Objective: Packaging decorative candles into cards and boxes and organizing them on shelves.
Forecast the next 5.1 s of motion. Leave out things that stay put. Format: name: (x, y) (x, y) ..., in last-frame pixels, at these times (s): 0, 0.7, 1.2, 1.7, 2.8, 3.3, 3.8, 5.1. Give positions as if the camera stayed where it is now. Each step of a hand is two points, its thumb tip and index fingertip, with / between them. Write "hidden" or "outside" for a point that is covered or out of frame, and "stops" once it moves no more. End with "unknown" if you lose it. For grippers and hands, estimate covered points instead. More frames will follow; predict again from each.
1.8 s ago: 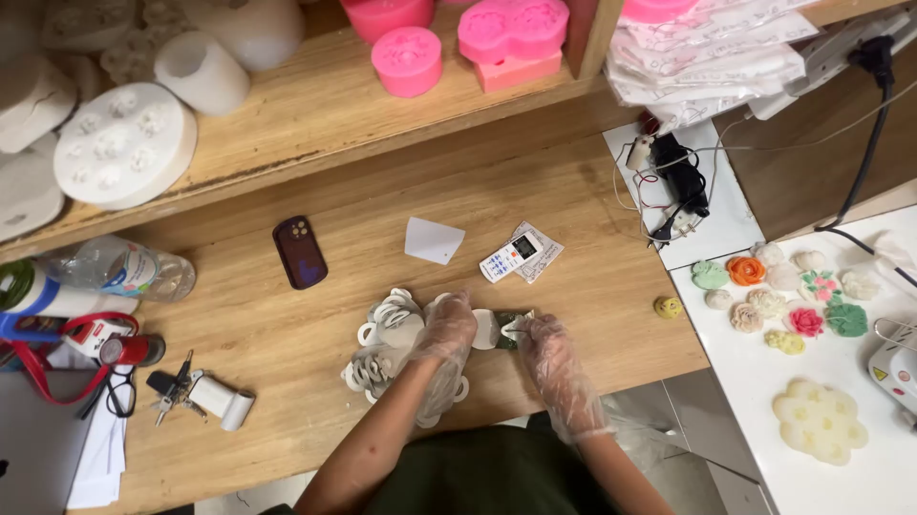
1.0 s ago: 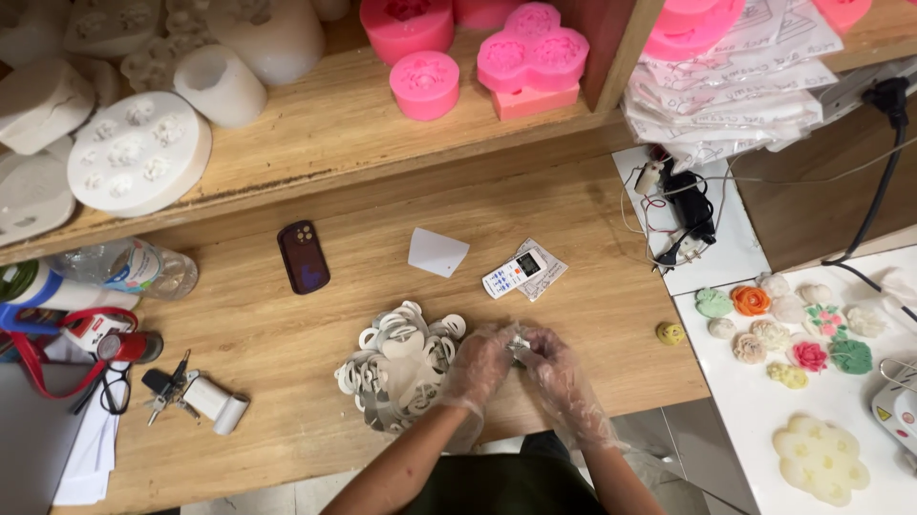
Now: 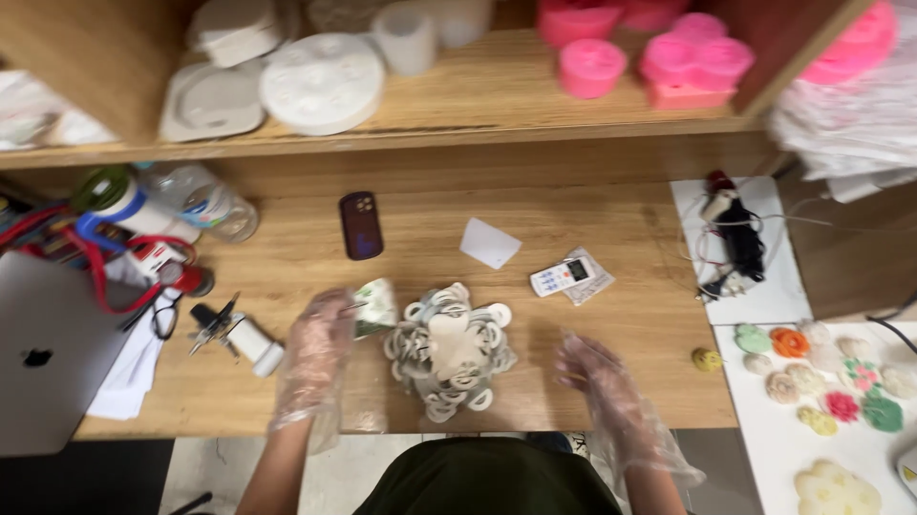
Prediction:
small green-patterned gift box: (374, 306) (309, 325) stops
four-petal paper box blank: (453, 348) (424, 328) (435, 344) (410, 344) (508, 354) (465, 398) (454, 400) (478, 389)
left hand: (343, 306)/(349, 298) (391, 349)/(391, 314) (401, 354)/(412, 328) (328, 331)/(318, 337) (459, 346)/(481, 346) (432, 313)/(441, 298) (418, 325)/(433, 326) (455, 385)/(465, 369)
right hand: (576, 342)/(566, 339) (398, 346)/(418, 330) (446, 354)/(445, 362) (469, 357)/(473, 357) (534, 390)/(537, 399) (525, 423)/(505, 401) (519, 419)/(496, 404) (496, 420)/(531, 383)

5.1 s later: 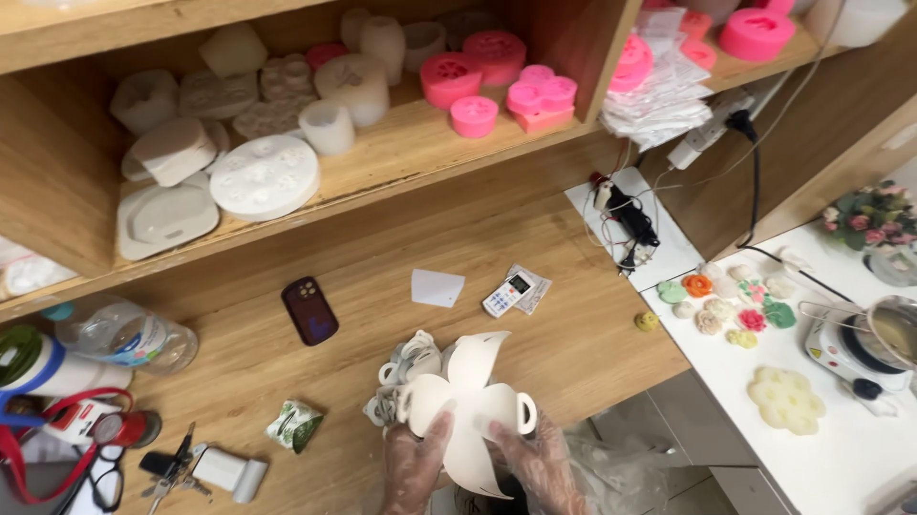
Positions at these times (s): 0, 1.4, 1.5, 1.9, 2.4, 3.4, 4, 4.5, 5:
four-petal paper box blank: (467, 409) (550, 371) stops
printed clear plastic bag: (529, 292) (529, 292) (529, 292) (516, 286) (518, 283) (539, 335) (465, 386) (481, 380) (540, 352)
left hand: (445, 418)/(448, 402) (360, 465)/(374, 465) (365, 458)/(376, 457) outside/(430, 500) (460, 440)/(476, 428) (537, 342)/(526, 337) (465, 393)/(450, 409) (459, 388)/(459, 382) (506, 361)/(501, 374)
right hand: (491, 431)/(509, 391) (579, 363)/(553, 359) (555, 318)/(549, 324) (510, 309)/(514, 312) (542, 284)/(535, 292) (565, 329)/(534, 330) (476, 387)/(466, 371) (518, 359)/(496, 343) (571, 332)/(540, 327)

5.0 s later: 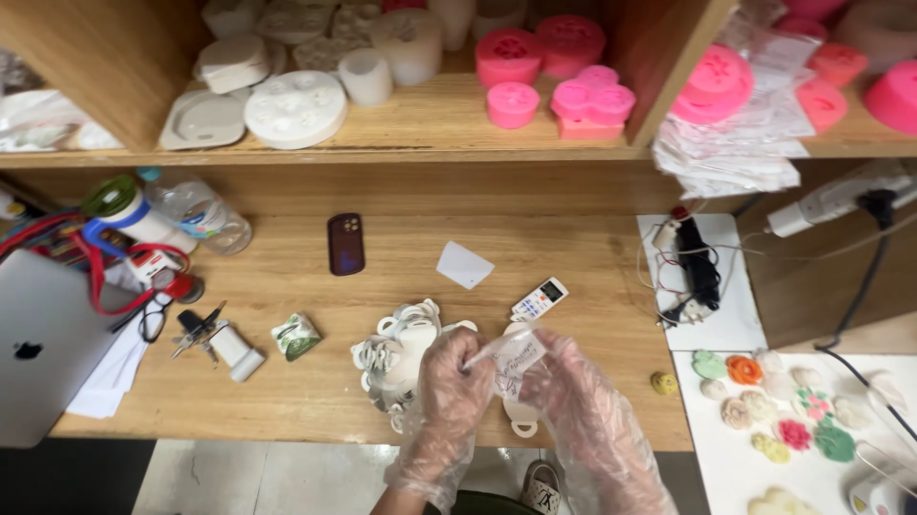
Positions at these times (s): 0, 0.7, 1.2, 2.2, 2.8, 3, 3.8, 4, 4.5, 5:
printed clear plastic bag: (512, 359) (607, 392) (612, 411) (631, 423) (642, 435) (642, 448) (610, 481) (592, 480) (535, 417) (512, 364)
small yellow candle: (663, 383) (663, 383) (663, 383) (663, 383) (663, 383) (663, 383) (663, 383) (667, 398) (574, 428) (551, 375)
left hand: (485, 355)/(473, 364) (566, 390)/(561, 389) (581, 411)/(586, 386) (573, 398)/(572, 395) (607, 394)/(588, 344) (600, 404)/(609, 362) (572, 439)/(582, 400) (551, 433)/(562, 396) (500, 382)/(485, 336) (502, 366)/(522, 361)
right hand: (560, 353)/(536, 336) (619, 409)/(627, 409) (661, 418)/(642, 406) (666, 444)/(637, 406) (692, 499)/(662, 452) (768, 474)/(771, 454) (671, 412)/(697, 387) (667, 409)/(675, 392) (580, 448)/(573, 418) (557, 410)/(567, 378)

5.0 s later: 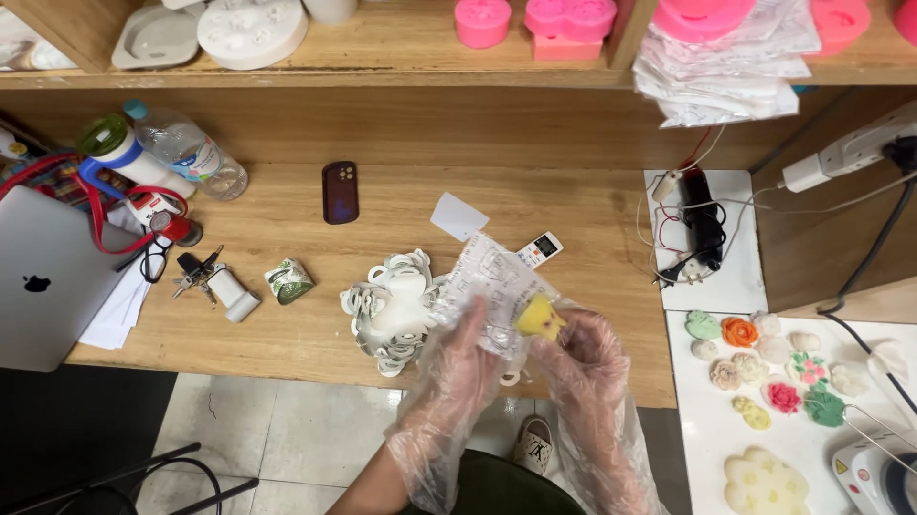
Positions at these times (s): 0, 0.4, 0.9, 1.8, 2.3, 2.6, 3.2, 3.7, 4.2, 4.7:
printed clear plastic bag: (491, 293) (482, 289) (499, 292) (491, 299) (535, 352) (540, 329) (552, 366) (525, 365) (526, 373) (555, 366)
small yellow candle: (539, 318) (515, 305) (540, 293) (488, 281) (524, 337) (529, 321) (535, 359) (506, 361) (500, 378) (546, 390)
left hand: (481, 294)/(506, 296) (479, 293)/(516, 303) (408, 270)/(457, 251) (438, 271)/(488, 248) (507, 312)/(528, 309) (512, 290)/(540, 289) (529, 340)/(510, 329) (523, 309)/(497, 313) (528, 300)/(509, 302) (550, 369)/(534, 347)
right hand: (539, 346)/(552, 317) (514, 332)/(532, 304) (550, 323)/(559, 292) (532, 371)/(546, 305) (565, 337)/(575, 330) (571, 317)/(581, 311) (598, 331)/(613, 329) (594, 365)/(607, 342) (563, 361)/(556, 329) (577, 333)/(584, 313)

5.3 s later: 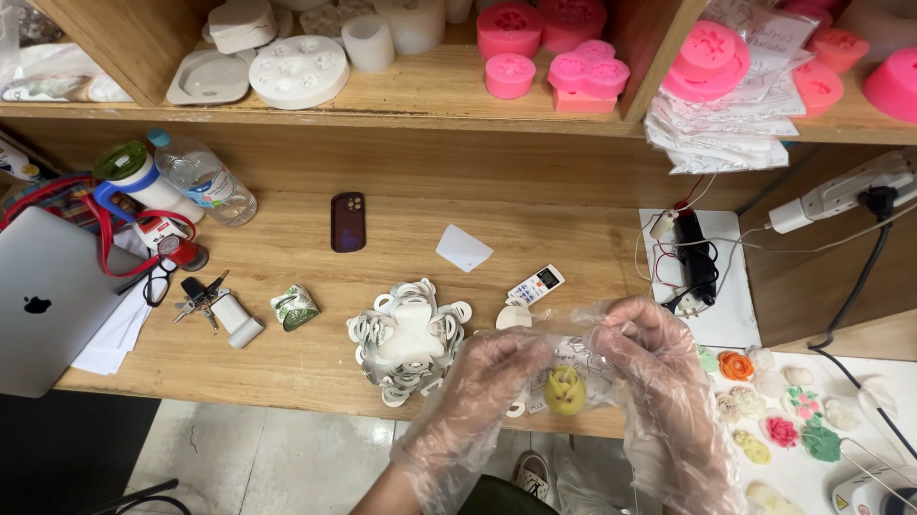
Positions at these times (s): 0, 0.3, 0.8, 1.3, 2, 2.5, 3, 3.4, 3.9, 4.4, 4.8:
printed clear plastic bag: (572, 370) (563, 368) (548, 351) (540, 357) (531, 362) (553, 369) (567, 359) (572, 346) (572, 351) (562, 349) (555, 351)
small yellow candle: (565, 391) (541, 392) (524, 377) (521, 375) (519, 373) (542, 384) (553, 377) (558, 354) (585, 364) (574, 374) (553, 371)
left hand: (546, 349)/(562, 351) (525, 344)/(540, 349) (508, 322)/(518, 347) (504, 315)/(524, 333) (506, 330)/(504, 312) (508, 335)/(482, 331) (531, 328)/(538, 324) (549, 311)/(551, 324) (550, 316)/(563, 323) (542, 313)/(556, 323) (531, 299)/(537, 330)
right hand: (603, 337)/(606, 328) (633, 328)/(640, 300) (597, 339)/(589, 349) (547, 368)/(561, 322) (567, 355)/(567, 362) (606, 346)/(599, 345) (610, 319)/(598, 322) (543, 376)/(564, 351) (566, 368)/(567, 337) (570, 350)/(571, 345) (589, 337)/(567, 350)

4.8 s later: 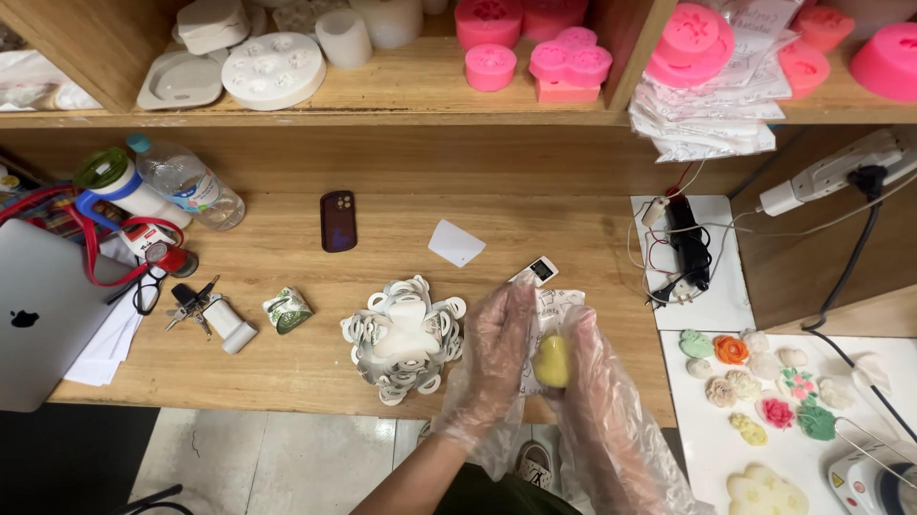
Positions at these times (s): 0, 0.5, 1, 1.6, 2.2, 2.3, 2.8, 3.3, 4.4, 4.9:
four-petal paper box blank: (518, 390) (518, 390) (518, 390) (518, 390) (518, 390) (518, 390) (518, 390) (518, 390) (518, 390) (522, 286)
printed clear plastic bag: (553, 340) (553, 344) (565, 335) (496, 332) (432, 322) (424, 319) (422, 321) (417, 359) (507, 346) hidden
small yellow candle: (552, 360) (545, 366) (558, 350) (497, 347) (442, 332) (431, 329) (422, 330) (418, 366) hidden hidden
left hand: (527, 288)/(534, 320) (538, 283)/(553, 269) (511, 275)/(532, 275) (490, 293)/(480, 327) (402, 288)/(419, 296) (393, 280)/(417, 284) (392, 300)/(426, 305) (410, 354)/(420, 341) (470, 323)/(464, 300) (504, 305)/(510, 298)
right hand: (586, 326)/(565, 341) (582, 324)/(561, 306) (520, 341)/(526, 340) (515, 341)/(492, 329) (466, 313)/(456, 310) (459, 313)/(444, 308) (458, 327)/(432, 313) (436, 346)/(443, 318) (499, 328)/(501, 340) (501, 346)/(508, 351)

